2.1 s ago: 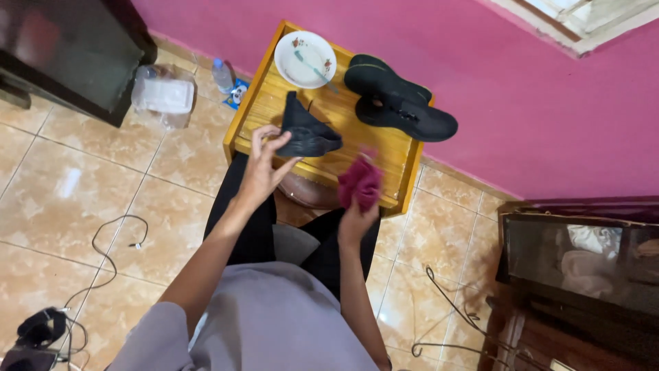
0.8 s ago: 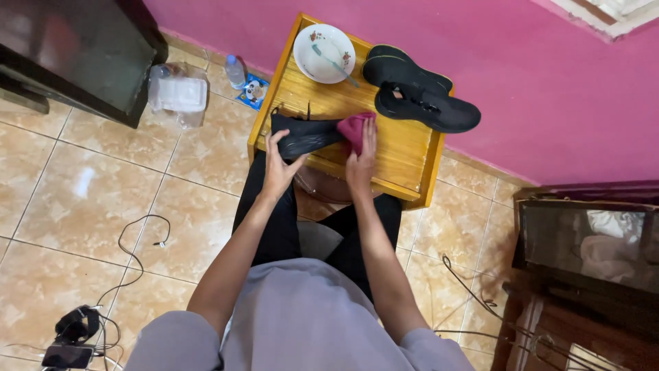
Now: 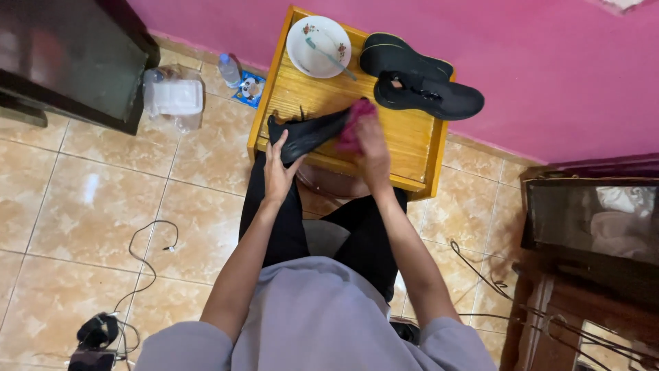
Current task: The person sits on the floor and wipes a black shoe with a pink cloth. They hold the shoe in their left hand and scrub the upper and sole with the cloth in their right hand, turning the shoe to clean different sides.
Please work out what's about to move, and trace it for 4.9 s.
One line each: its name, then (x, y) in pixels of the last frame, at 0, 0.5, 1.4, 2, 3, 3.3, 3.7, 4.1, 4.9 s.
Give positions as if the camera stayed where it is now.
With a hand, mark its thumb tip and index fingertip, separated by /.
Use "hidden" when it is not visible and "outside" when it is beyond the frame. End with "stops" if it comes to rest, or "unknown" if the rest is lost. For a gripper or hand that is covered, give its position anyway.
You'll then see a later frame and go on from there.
pink cloth: (357, 126) (316, 154) (310, 160) (305, 163) (350, 110) (310, 141) (306, 145) (310, 145) (336, 139)
right hand: (359, 146)/(356, 123) (309, 174)/(305, 146) (300, 177)/(294, 151) (308, 179)/(290, 159) (351, 132)/(348, 103) (309, 175)/(300, 142) (306, 176)/(293, 146) (317, 173)/(309, 138) (347, 148)/(332, 129)

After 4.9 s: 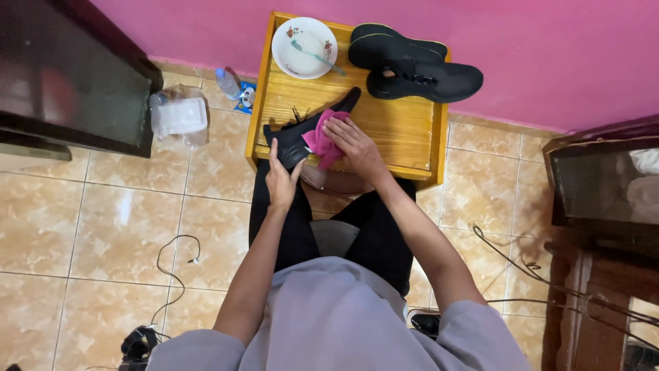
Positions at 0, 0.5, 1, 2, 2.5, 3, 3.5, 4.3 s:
pink cloth: (325, 137) (380, 104) (341, 100) (289, 154) (294, 147) (338, 106) (363, 92) (289, 153)
left hand: (305, 160)/(273, 136) (307, 159)/(273, 135) (305, 154)/(271, 132) (299, 167)/(263, 140) stops
right hand: (338, 145)/(320, 128) (383, 115)/(380, 107) (330, 126)/(327, 100) (287, 184)/(270, 165) (296, 170)/(277, 157) (350, 122)/(336, 96) (365, 100)/(363, 88) (296, 179)/(273, 163)

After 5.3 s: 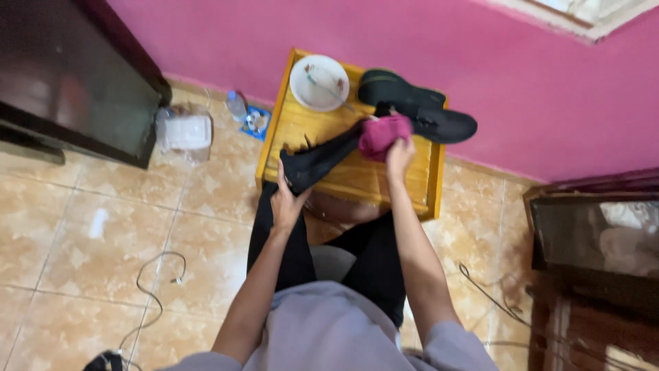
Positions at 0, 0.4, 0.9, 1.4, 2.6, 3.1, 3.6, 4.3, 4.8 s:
black shoe: (319, 160) (318, 159) (341, 167) (374, 163) (389, 156) (387, 170) (384, 153) (374, 155) (384, 149)
pink cloth: (383, 136) (369, 124) (362, 178) (390, 193) (406, 175) (411, 181) (410, 171) (400, 171) (410, 169)
left hand: (311, 188)/(276, 160) (313, 184)/(278, 158) (337, 193)/(338, 168) (366, 193)/(385, 162) (389, 188)/(400, 135) (389, 198)/(406, 156) (391, 186)/(401, 144) (379, 185)/(380, 137) (386, 173)/(378, 136)
right hand: (401, 139)/(401, 131) (364, 143)/(370, 120) (356, 185)/(359, 169) (392, 194)/(398, 175) (385, 196)/(380, 178) (420, 187)/(412, 172) (391, 193)/(389, 168) (398, 179)/(399, 158) (379, 185)/(377, 170)

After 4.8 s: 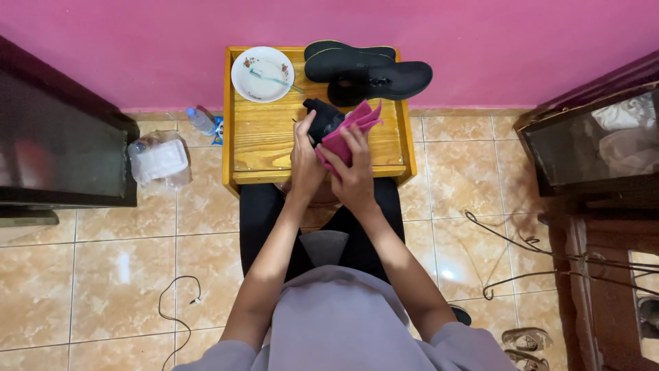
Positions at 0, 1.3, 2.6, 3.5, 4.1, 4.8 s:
black shoe: (324, 122) (275, 175) (280, 176) (287, 170) (317, 144) (289, 155)
pink cloth: (349, 134) (350, 166) (326, 174) (330, 187) (346, 155) (314, 167)
left hand: (336, 145)/(313, 111) (306, 185)/(308, 147) (311, 182)/(312, 146) (310, 183)/(316, 146) (328, 171)/(316, 130) (308, 177)/(278, 142)
right hand: (325, 159)/(318, 145) (356, 156)/(356, 148) (336, 171)/(325, 153) (336, 161)/(327, 152) (353, 165)/(342, 144) (326, 171)/(310, 149)

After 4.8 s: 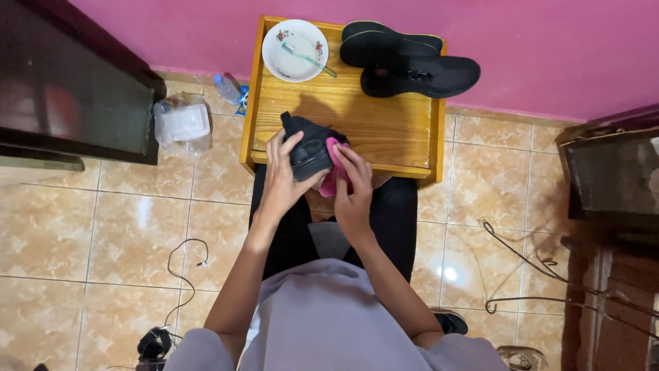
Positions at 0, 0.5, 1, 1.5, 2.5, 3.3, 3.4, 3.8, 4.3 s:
black shoe: (310, 147) (276, 155) (286, 145) (303, 143) (308, 140) (313, 144) stops
pink cloth: (334, 165) (320, 150) (363, 154) (334, 142) (308, 160) (319, 168) (320, 167) (324, 169) (379, 120)
left hand: (327, 172)/(300, 133) (283, 174)/(240, 143) (283, 167)/(247, 138) (293, 166)/(260, 142) (295, 173)/(264, 145) (298, 171)/(267, 147) (298, 171)/(267, 146) (299, 173)/(275, 147) (300, 171)/(275, 145)
right hand: (346, 171)/(333, 146) (326, 164)/(312, 149) (378, 153)/(375, 136) (329, 159)/(327, 135) (316, 174)/(301, 155) (330, 180)/(314, 165) (331, 179)/(315, 164) (333, 183)/(318, 166) (371, 141)/(375, 117)

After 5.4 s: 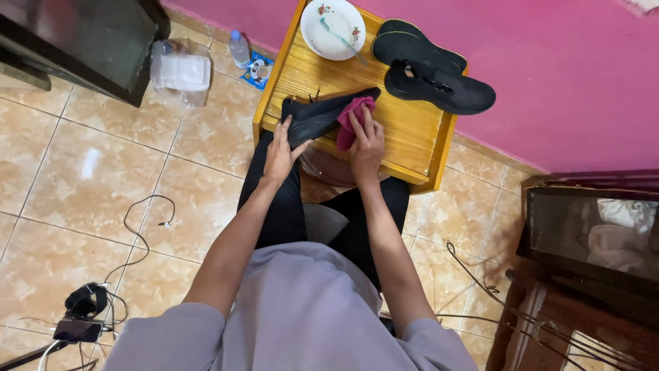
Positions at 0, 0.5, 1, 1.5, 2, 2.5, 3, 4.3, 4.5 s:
black shoe: (321, 116) (331, 115) (337, 116) (363, 115) (367, 110) (375, 105) (371, 104) (327, 121) (329, 124)
pink cloth: (353, 120) (403, 106) (395, 104) (392, 135) (368, 164) (404, 142) (370, 137) (374, 141) (377, 140)
left hand: (310, 142)/(290, 114) (309, 144)/(292, 112) (312, 146)/(300, 114) (345, 143)/(357, 110) (360, 134)/(396, 115) (370, 138)/(400, 113) (361, 138)/(382, 107) (308, 152)/(276, 121) (310, 146)/(279, 125)
right hand: (363, 129)/(349, 111) (405, 101)/(421, 95) (390, 111)/(393, 87) (396, 136)/(405, 116) (378, 162)/(383, 144) (398, 156)/(405, 129) (373, 152)/(379, 126) (385, 144)/(387, 137) (384, 144)/(387, 137)

